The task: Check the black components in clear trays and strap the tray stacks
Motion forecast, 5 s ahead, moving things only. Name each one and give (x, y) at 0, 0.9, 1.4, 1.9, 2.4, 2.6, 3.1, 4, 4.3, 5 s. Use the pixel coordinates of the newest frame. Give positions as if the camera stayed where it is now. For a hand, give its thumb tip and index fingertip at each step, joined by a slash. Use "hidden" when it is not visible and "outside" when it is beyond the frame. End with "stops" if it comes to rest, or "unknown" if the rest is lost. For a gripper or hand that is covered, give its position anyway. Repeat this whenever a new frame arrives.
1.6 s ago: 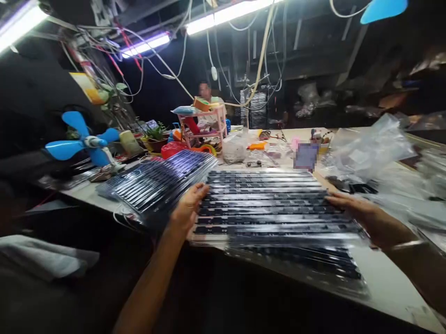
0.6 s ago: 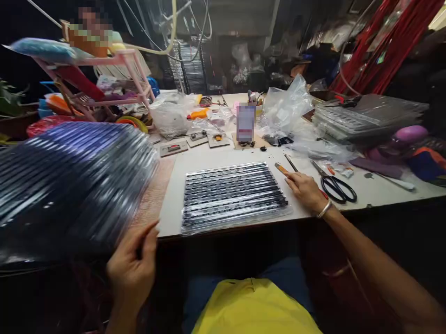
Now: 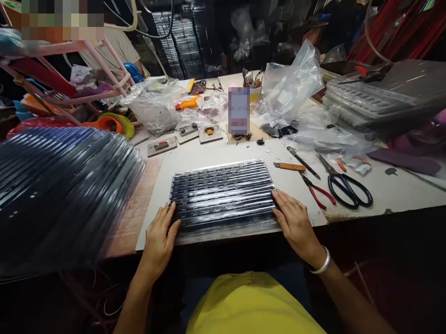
right hand: (274, 210)/(270, 192) (291, 219)/(283, 204) (288, 227)/(280, 213) (287, 206)/(285, 205) (294, 202)/(292, 206) (294, 201)/(292, 207) (297, 218)/(299, 214) (295, 219)/(288, 213) (291, 209)/(280, 203) (288, 208)/(278, 205)

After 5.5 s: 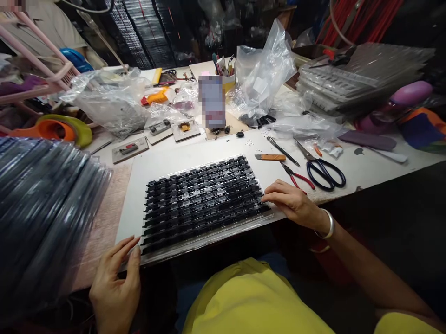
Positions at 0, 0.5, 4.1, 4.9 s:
clear tray of black components: (203, 201) (203, 201) (215, 216) (208, 211)
left hand: (139, 249)/(138, 237) (135, 249)/(129, 237) (140, 236)/(146, 221) (138, 242)/(145, 225)

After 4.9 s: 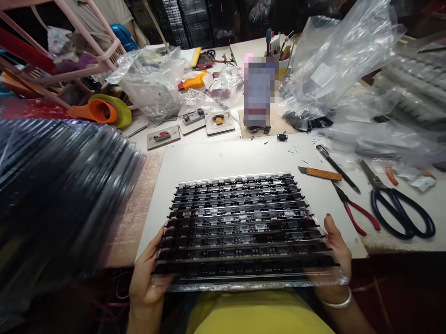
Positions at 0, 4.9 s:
clear tray of black components: (240, 230) (231, 221)
right hand: (323, 214)/(312, 215) (312, 208)/(293, 201)

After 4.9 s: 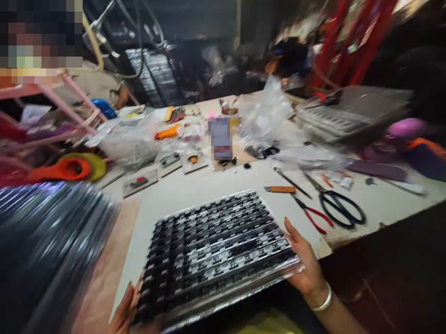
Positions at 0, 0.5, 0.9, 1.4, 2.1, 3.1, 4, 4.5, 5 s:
clear tray of black components: (215, 252) (226, 252) (224, 248) (222, 244) (213, 244) (224, 243) (223, 245) (225, 245) (218, 243)
left hand: (140, 285)/(148, 272) (141, 287)/(150, 261) (137, 291)/(145, 264) (144, 297)/(145, 262) (142, 294)/(138, 268) (145, 298)/(147, 264) (147, 297)/(149, 264) (145, 300)/(147, 273) (131, 307)/(134, 278)
right hand: (278, 220)/(263, 219) (285, 231)/(280, 226) (286, 228)/(275, 223) (281, 231)/(272, 219) (273, 223)/(264, 219) (284, 232)/(275, 223) (284, 234)/(281, 228) (285, 230)/(274, 226) (283, 233)/(272, 221)

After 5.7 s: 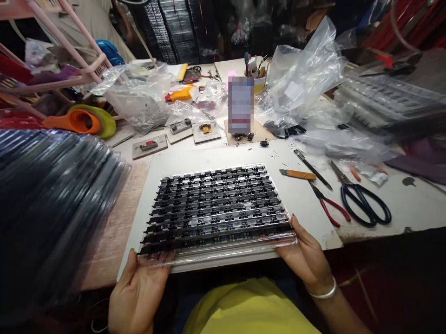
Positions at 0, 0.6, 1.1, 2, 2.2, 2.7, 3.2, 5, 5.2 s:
small black component: hidden hidden hidden hidden hidden hidden hidden (277, 233) (287, 233)
left hand: (140, 249)/(138, 228) (140, 252)/(138, 227) (137, 251)/(142, 238) (135, 253)/(135, 257) (135, 253)/(136, 257) (136, 254)/(140, 241) (139, 258)/(139, 233) (139, 247)/(151, 242) (146, 243)/(148, 239)
right hand: (290, 212)/(277, 203) (291, 214)/(282, 203) (292, 214)/(283, 203) (296, 219)/(282, 210) (296, 217)/(283, 207) (297, 219)/(279, 215) (301, 220)/(279, 222) (283, 234)/(283, 232) (293, 239)/(291, 236)

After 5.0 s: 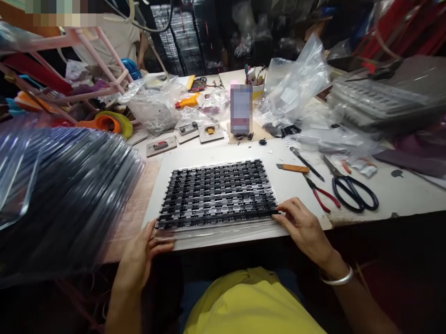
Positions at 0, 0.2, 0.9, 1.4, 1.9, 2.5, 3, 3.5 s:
small black component: (272, 213) (279, 211) (235, 244) (221, 238) (225, 243) (231, 247) (235, 256) (237, 278)
orange utility knife: (293, 168) (293, 168) (293, 168) (291, 174) (241, 254) (245, 255) (251, 257) (250, 287)
left hand: (155, 224)/(163, 222) (160, 221)/(161, 221) (237, 248)/(234, 246) (223, 239)/(222, 232) (224, 248)/(227, 236) (230, 255)/(233, 238) (237, 259)/(238, 252) (240, 293)/(245, 264)
right hand: (277, 214)/(277, 213) (284, 215)/(282, 213) (278, 185)/(277, 187) (291, 176)/(291, 173) (238, 261)/(236, 252) (245, 259)/(242, 263) (246, 269)/(238, 248) (247, 278)/(234, 272)

